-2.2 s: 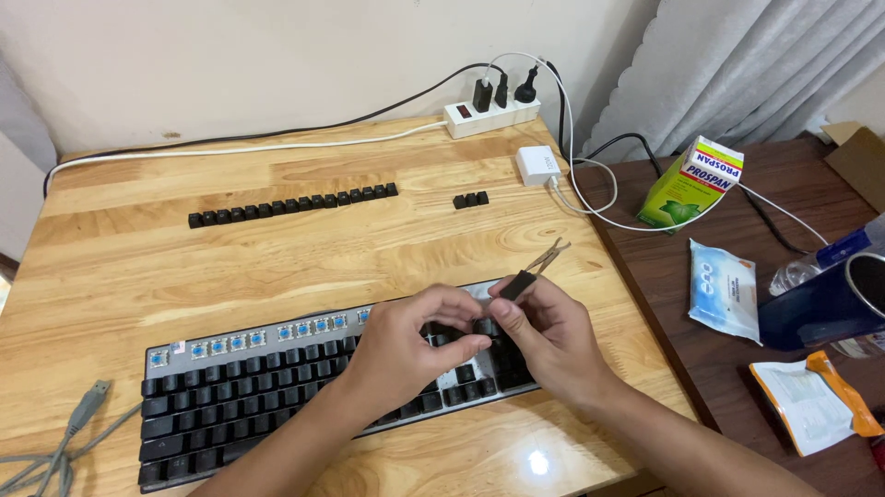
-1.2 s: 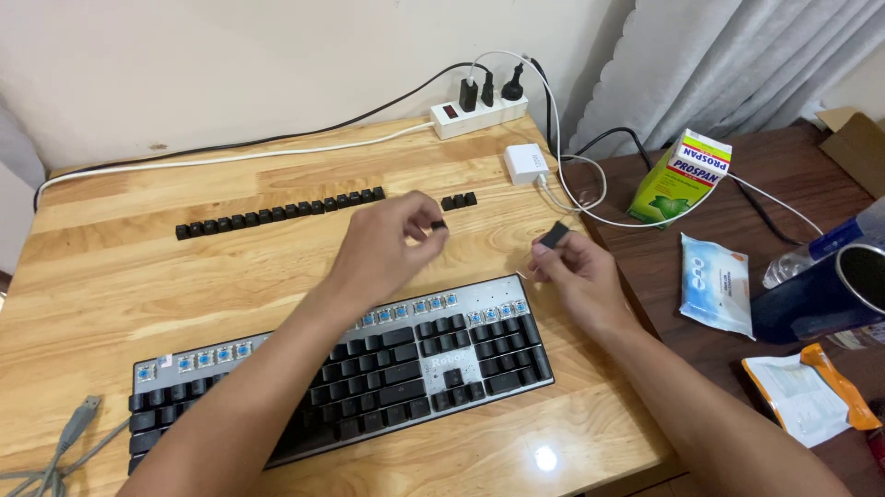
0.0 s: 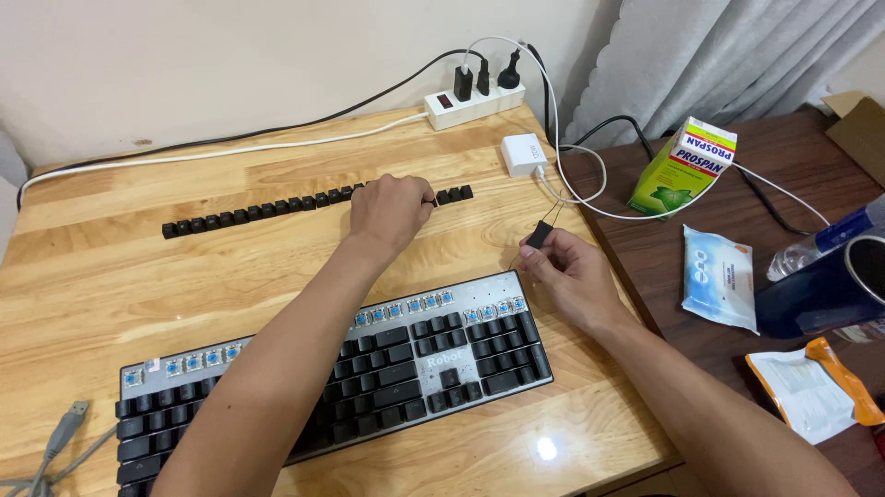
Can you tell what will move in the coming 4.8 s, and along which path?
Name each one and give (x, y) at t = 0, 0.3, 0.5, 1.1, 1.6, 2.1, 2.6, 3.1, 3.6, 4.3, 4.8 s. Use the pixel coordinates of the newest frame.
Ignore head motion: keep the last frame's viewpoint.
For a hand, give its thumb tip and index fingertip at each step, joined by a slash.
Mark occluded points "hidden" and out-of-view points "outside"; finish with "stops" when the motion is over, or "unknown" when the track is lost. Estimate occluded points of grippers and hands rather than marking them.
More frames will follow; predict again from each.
wire keycap puller with black handle: (539, 235) (539, 236) (538, 235) (546, 222) (489, 276) (474, 295) (466, 318) (460, 313) (466, 323) (478, 324) (488, 291)
left hand: (420, 204)/(425, 206) (421, 205)/(427, 209) (422, 205)/(426, 203) (429, 331)/(425, 298) (420, 338)/(417, 321) (420, 341)/(417, 320) (419, 341)/(418, 321) (421, 338)/(424, 317) (449, 331)/(445, 314) (449, 336)/(445, 316) (451, 339)/(455, 322)
right hand: (521, 247)/(521, 252) (521, 248)/(521, 254) (521, 248)/(521, 252) (535, 223)/(520, 229) (476, 283)/(469, 275) (467, 304)/(463, 298) (454, 321)/(449, 313) (445, 325)/(455, 323) (455, 323)/(446, 320) (458, 318)/(449, 320) (473, 307)/(468, 310)

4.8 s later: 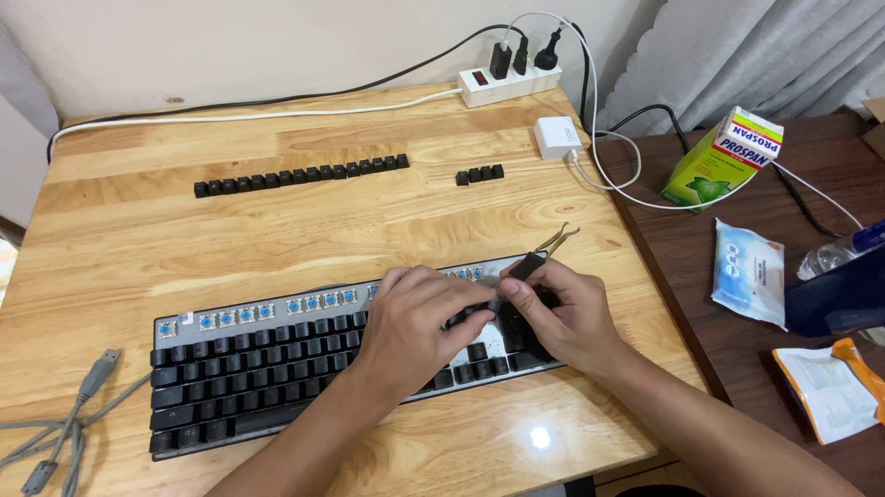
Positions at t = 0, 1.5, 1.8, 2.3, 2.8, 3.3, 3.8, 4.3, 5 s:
wire keycap puller with black handle: (527, 266) (591, 203) (581, 207) (572, 208) stops
small black keycap: (492, 302) hidden (416, 136) (422, 159) (428, 182) (434, 205) (439, 195) (444, 186) (450, 180)
left hand: (487, 311)/(493, 295) (429, 198)/(434, 191) (419, 167)/(425, 157) (401, 124)/(406, 113) (420, 135)/(431, 120) (430, 220)/(440, 200) (437, 212)/(441, 200) (439, 197)/(440, 164) (446, 191)/(444, 165)
right hand: (511, 282)/(505, 285) (570, 212)/(568, 221) (561, 215)/(557, 223) (554, 219)/(549, 232) stops

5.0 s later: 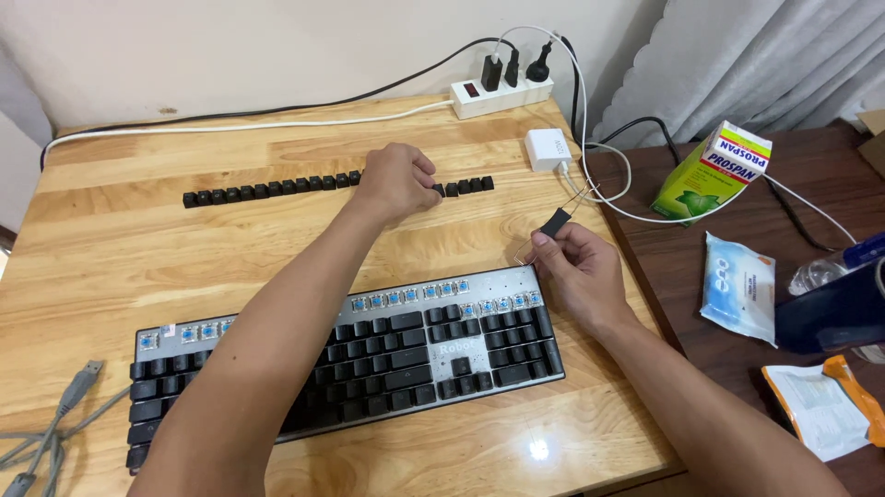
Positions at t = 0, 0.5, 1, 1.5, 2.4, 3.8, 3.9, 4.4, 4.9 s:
wire keycap puller with black handle: (555, 224) (571, 211) (501, 261) (481, 277) (458, 299) (470, 312) (470, 310) (461, 320) (475, 287)
small black keycap: (452, 312) (452, 312) (452, 312) (452, 312) (452, 312) (448, 308) (446, 310) (426, 331) (441, 330)
left hand: (434, 202)/(433, 176) (431, 243)/(431, 218) (437, 338)/(432, 288) (435, 337)/(429, 290) (435, 339)/(429, 290) (436, 341)/(432, 301) (438, 341)/(432, 302) (432, 336)/(429, 308) (439, 350)/(423, 315)
right hand: (533, 233)/(531, 244) (557, 216)/(547, 218) (482, 274)/(484, 259) (468, 288)/(475, 295) (444, 330)/(450, 282) (458, 307)/(450, 306) (451, 311)/(445, 306) (440, 335)/(435, 321) (452, 313)/(444, 296)

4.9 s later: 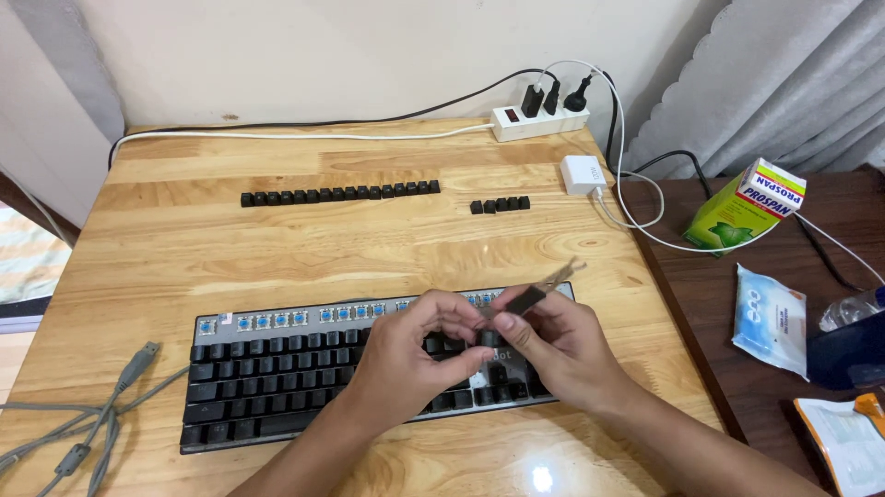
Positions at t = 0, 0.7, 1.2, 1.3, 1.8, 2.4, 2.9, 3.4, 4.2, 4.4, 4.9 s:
wire keycap puller with black handle: (524, 300) (591, 233) (584, 242) (581, 243) (580, 244) (581, 244) (583, 230) (523, 281) (490, 321) stops
small black keycap: (487, 338) (448, 241) (454, 228) (457, 224) (468, 209) stops
left hand: (489, 356)/(476, 321) (445, 258)/(449, 237) (443, 232)/(442, 236) (447, 233)/(442, 238) (456, 216)/(449, 217) (458, 218)/(447, 212) (441, 310)/(445, 296) (440, 321)/(440, 301) (439, 325)/(440, 301) (440, 324)/(443, 302) (463, 335)/(461, 312)
right hand: (501, 322)/(492, 306) (563, 244)/(562, 236) (561, 252)/(561, 244) (557, 254)/(558, 246) (558, 254)/(556, 249) (558, 255)/(562, 240) (577, 232)/(562, 223) (503, 288)/(503, 282) (470, 336)/(476, 293) (470, 331)/(468, 306) (471, 327)/(475, 326)

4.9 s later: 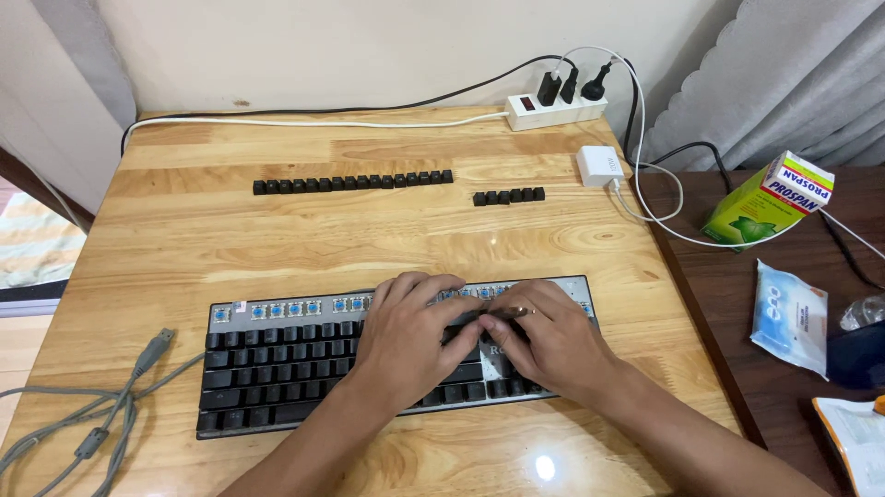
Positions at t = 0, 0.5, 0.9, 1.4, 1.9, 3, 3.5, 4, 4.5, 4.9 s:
wire keycap puller with black handle: (503, 313) (506, 319) (513, 321) (525, 312) (533, 284) (602, 230) stops
small black keycap: (484, 319) (481, 321) (482, 319) (483, 323) (496, 320) (456, 203) (467, 199) stops
left hand: (479, 327)/(477, 303) (482, 327)/(479, 305) (492, 340)/(489, 294) (485, 334)/(492, 301) (497, 343)/(502, 321) (450, 208)/(454, 207) (456, 206)/(462, 204) (458, 202)/(465, 187) (484, 302)/(493, 280) (477, 358)/(478, 311)
right hand: (488, 318)/(491, 317) (497, 316)/(493, 319) (498, 319)/(489, 319) (499, 314)/(488, 313) (511, 304)/(508, 294) (579, 240)/(583, 231) (577, 241)/(581, 230) (576, 243)/(580, 231) (587, 234)/(579, 233) (589, 234)/(585, 237)

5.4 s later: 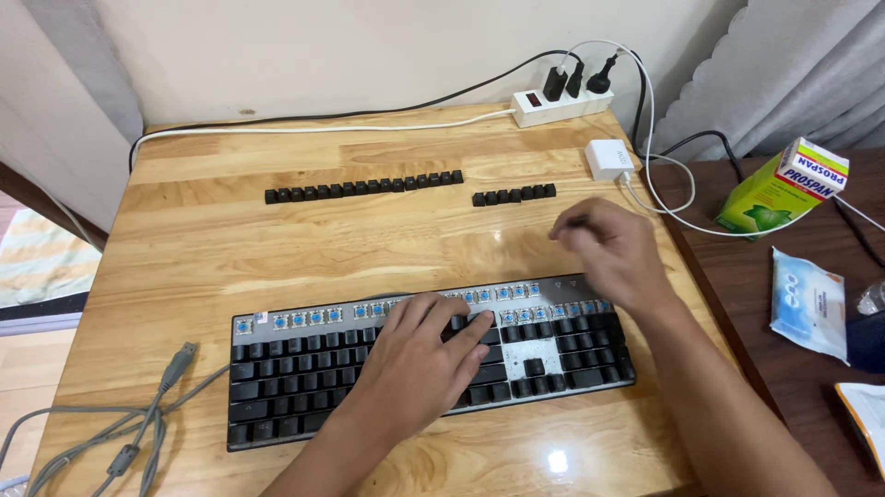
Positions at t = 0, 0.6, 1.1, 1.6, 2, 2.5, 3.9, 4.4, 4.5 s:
wire keycap puller with black handle: (575, 222) (511, 272) (513, 250) stops
wide black keycap: (481, 320) (481, 320) (481, 320) (481, 320) (481, 320) (480, 320) (482, 320) (491, 302) (492, 303)
left hand: (482, 349)/(487, 318) (465, 336)/(465, 311) (465, 337)/(465, 312) (464, 337)/(464, 312) (462, 338)/(459, 316) (468, 337)/(458, 315) (475, 325)/(458, 316) (486, 324)/(478, 289) (480, 317)/(483, 288)
right hand: (570, 231)/(553, 233) (503, 297)/(490, 265) (515, 259)/(504, 241) (494, 343)/(485, 312) (492, 350)/(488, 314) (474, 348)/(497, 314) (474, 335)/(498, 319) (496, 305)/(505, 316) (497, 307)/(508, 319)

